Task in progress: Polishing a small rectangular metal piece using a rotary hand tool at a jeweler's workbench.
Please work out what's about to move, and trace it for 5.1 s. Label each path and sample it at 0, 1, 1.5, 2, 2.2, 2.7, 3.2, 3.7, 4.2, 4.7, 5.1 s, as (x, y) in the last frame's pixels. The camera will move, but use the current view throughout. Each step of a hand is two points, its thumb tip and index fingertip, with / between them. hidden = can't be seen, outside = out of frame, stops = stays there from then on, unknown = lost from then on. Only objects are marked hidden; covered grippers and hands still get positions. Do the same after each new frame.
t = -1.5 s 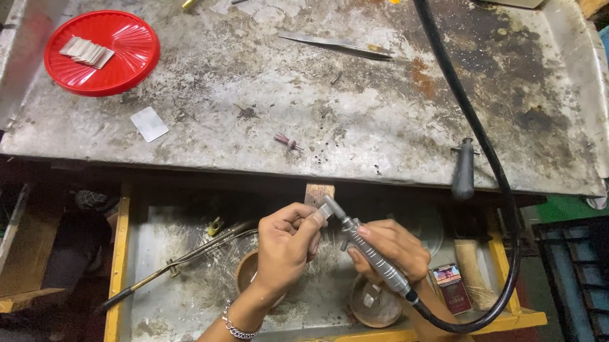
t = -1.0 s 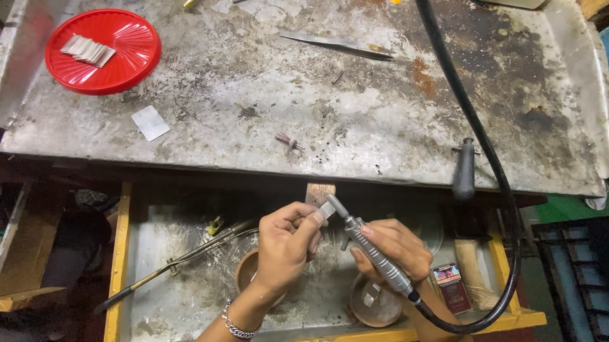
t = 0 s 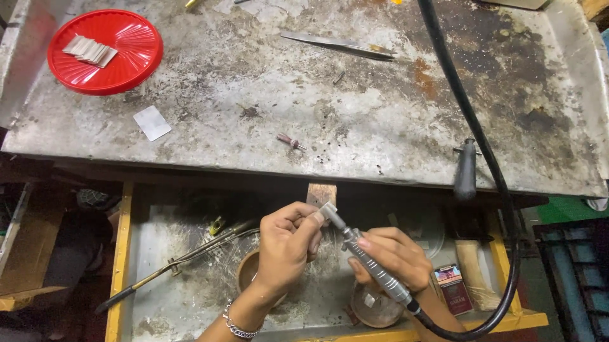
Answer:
silver rotary handpiece with black flexible shaft: (376, 267) (368, 260) (372, 257) (385, 256) (381, 260) (376, 258) stops
right hand: (350, 257)/(360, 243) (342, 251)/(352, 234) (347, 246)/(357, 230) (360, 247)/(375, 231) (355, 251)/(367, 234) (349, 249)/(361, 233) (352, 248)/(362, 231) (351, 249)/(361, 233) (348, 248)/(362, 234) (347, 251)/(362, 238) (350, 244)/(362, 232)

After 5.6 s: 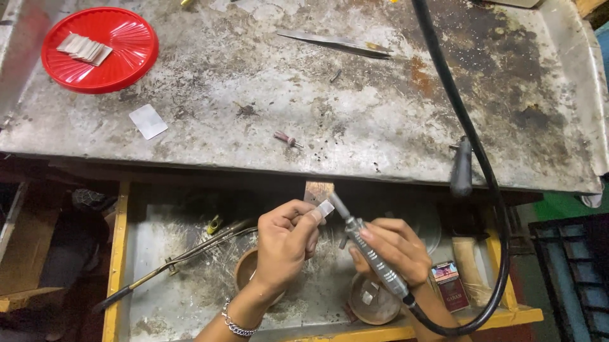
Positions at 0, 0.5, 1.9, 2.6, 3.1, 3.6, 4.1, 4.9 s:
silver rotary handpiece with black flexible shaft: (375, 257) (372, 260) (367, 262) (383, 263) (380, 268) stops
right hand: (349, 244)/(362, 233) (349, 249)/(361, 239) (343, 250)/(355, 238) (361, 258)/(372, 240) (357, 258)/(367, 243) stops

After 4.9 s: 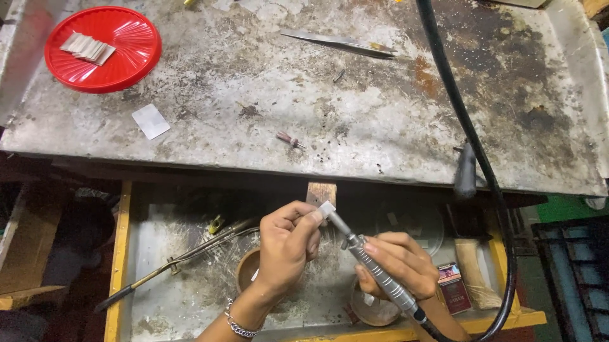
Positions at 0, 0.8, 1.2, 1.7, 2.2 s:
silver rotary handpiece with black flexible shaft: (379, 273) (367, 265) (368, 268) (390, 255) (366, 266)
right hand: (358, 262)/(368, 248) (343, 253)/(355, 241) (345, 258)/(356, 241) (366, 248)/(384, 225) (341, 255)/(352, 241)

